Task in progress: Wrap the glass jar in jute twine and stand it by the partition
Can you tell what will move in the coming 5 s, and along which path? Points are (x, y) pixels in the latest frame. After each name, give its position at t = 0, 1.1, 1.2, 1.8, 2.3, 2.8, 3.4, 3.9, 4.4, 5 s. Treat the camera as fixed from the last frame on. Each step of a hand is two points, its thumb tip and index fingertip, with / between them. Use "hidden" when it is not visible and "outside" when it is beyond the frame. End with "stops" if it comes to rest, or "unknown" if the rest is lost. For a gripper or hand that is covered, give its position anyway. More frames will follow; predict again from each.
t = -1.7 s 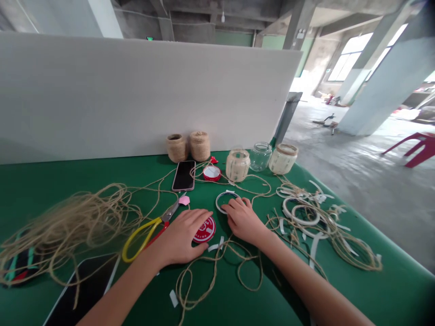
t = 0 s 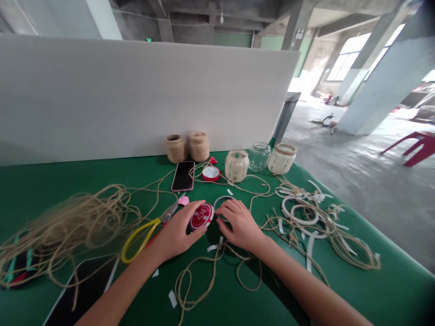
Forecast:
thin white tape roll: (226, 207) (226, 207) (226, 207) (227, 207) (213, 208) (210, 211) (213, 208) (222, 203) (228, 194) (233, 199)
left hand: (204, 226)/(206, 203) (204, 233)/(208, 213) (204, 233)/(207, 212) (207, 226)/(203, 209) (206, 220)/(208, 211) (202, 218)/(204, 212) (201, 218)/(203, 211) (205, 225)/(208, 227) (202, 222)/(203, 227) (194, 207)/(195, 212)
right hand: (219, 221)/(215, 216) (216, 225)/(217, 231) (216, 225)/(217, 231) (226, 216)/(227, 217) (219, 217)/(217, 220) (218, 228)/(210, 222) (220, 228)/(211, 225) (225, 218)/(224, 226) (237, 205)/(227, 210) (222, 213)/(214, 209)

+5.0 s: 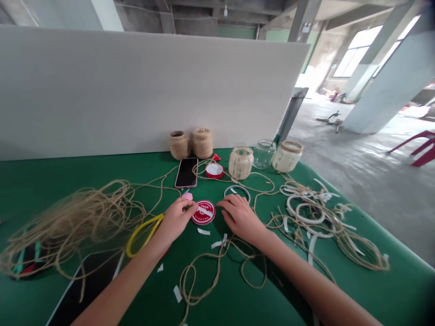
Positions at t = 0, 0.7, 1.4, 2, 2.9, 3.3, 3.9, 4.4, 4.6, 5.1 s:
thin white tape roll: (237, 196) (237, 196) (237, 196) (237, 196) (237, 196) (237, 196) (217, 202) (214, 206) (215, 207) (223, 206)
left hand: (197, 203)/(199, 208) (194, 200)/(194, 204) (195, 202)/(195, 206) (193, 204)/(194, 207) (191, 206)/(190, 207) (191, 206)/(191, 208) (207, 208)/(208, 200) (206, 210)/(209, 204) (207, 212)/(210, 207) (210, 216)/(214, 209)
right hand: (226, 211)/(217, 206) (227, 222)/(209, 213) (231, 223)/(210, 213) (228, 223)/(209, 215) (231, 221)/(211, 213) (233, 208)/(218, 202) (225, 210)/(222, 211) (222, 222)/(210, 209) (220, 223)/(209, 213) (219, 227)/(211, 205)

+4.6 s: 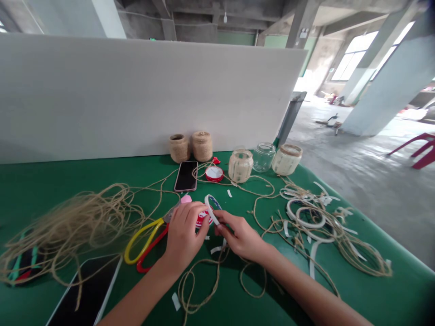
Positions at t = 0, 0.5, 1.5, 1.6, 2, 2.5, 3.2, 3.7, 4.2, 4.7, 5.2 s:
thin white tape roll: (214, 211) (223, 211) (224, 211) (224, 210) (223, 211) (223, 210) (225, 204) (225, 205) (228, 205) (229, 204) (239, 206)
left hand: (206, 216)/(209, 212) (210, 220)/(213, 214) (209, 217)/(212, 218) (210, 219)/(212, 220) (209, 217)/(211, 217) (209, 223)/(209, 224) (204, 216)/(208, 215) (209, 220)/(211, 223) (209, 225)/(210, 228) (201, 215)/(200, 220) (198, 204)/(198, 209)
right hand: (220, 227)/(209, 217) (219, 232)/(210, 209) (217, 230)/(211, 210) (217, 229)/(211, 210) (216, 231)/(209, 212) (216, 229)/(210, 209) (223, 219)/(216, 202) (222, 222)/(213, 216) (228, 221)/(227, 229) (233, 214)/(224, 219) (227, 215)/(220, 208)

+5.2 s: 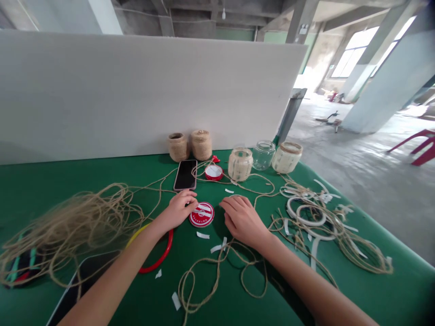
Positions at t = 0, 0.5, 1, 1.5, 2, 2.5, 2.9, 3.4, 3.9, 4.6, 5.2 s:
thin white tape roll: (239, 205) (239, 206) (239, 206) (239, 206) (239, 206) (239, 206) (239, 205) (221, 204) (217, 205) (214, 206) (227, 205)
left hand: (198, 203)/(197, 208) (197, 202)/(196, 207) (197, 201)/(196, 208) (197, 202)/(197, 207) (198, 203)/(194, 203) (195, 202)/(195, 203) (201, 211)/(205, 202) (215, 209)/(216, 198) (212, 210)/(216, 202) (206, 211)/(212, 202) (213, 211)/(214, 204)
right hand: (227, 214)/(220, 207) (219, 222)/(209, 212) (218, 223)/(210, 213) (218, 222)/(210, 213) (220, 221)/(210, 212) (220, 216)/(211, 208) (236, 216)/(238, 217) (226, 209)/(220, 206) (222, 219)/(215, 202) (222, 221)/(216, 207) (222, 219)/(219, 221)

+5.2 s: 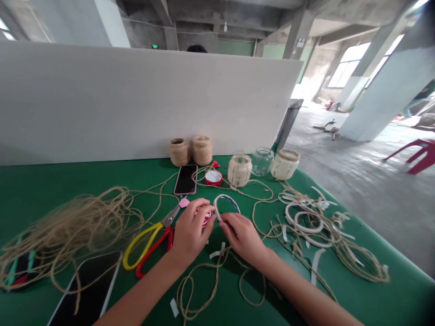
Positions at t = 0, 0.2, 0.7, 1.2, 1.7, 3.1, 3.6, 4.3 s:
thin white tape roll: (227, 210) (229, 211) (231, 208) (228, 208) (227, 205) (237, 209) stops
white tape strip: hidden hidden hidden (220, 211) (229, 215) (208, 213) (206, 206) (200, 215)
left hand: (212, 217)/(214, 209) (213, 218)/(216, 211) (211, 213)/(212, 215) (210, 211)/(213, 212) (223, 229)/(227, 232) (202, 207)/(200, 211) (198, 201)/(197, 205) (196, 212)/(191, 219)
right hand: (221, 224)/(219, 227) (221, 223)/(219, 226) (228, 220)/(225, 229) (231, 212)/(227, 215) (237, 206)/(234, 211) (221, 223)/(219, 226) (232, 216)/(236, 220) (229, 225)/(217, 216)

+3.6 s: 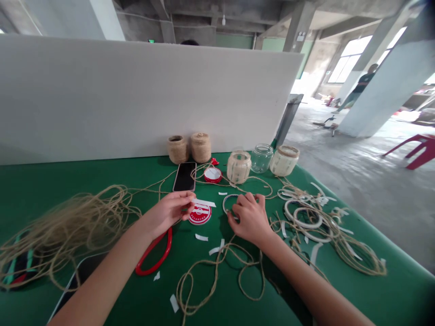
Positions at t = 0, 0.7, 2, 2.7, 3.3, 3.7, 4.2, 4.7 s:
thin white tape roll: (236, 206) (236, 206) (236, 206) (236, 206) (235, 205) (230, 202) (231, 204) (222, 206)
white tape strip: (205, 203) (199, 212) (199, 216) hidden hidden hidden hidden hidden
left hand: (196, 198)/(195, 202) (195, 209)/(190, 216) (188, 212)/(187, 218) (195, 208)/(196, 204) (205, 221)/(209, 200) (198, 223)/(210, 200) (202, 222)/(209, 200) (213, 214)/(216, 208)
right hand: (231, 213)/(235, 217) (228, 222)/(216, 213) (223, 227)/(206, 219) (226, 223)/(208, 213) (231, 213)/(232, 211) (229, 208)/(230, 210) (228, 214)/(227, 215) (220, 219)/(214, 216)

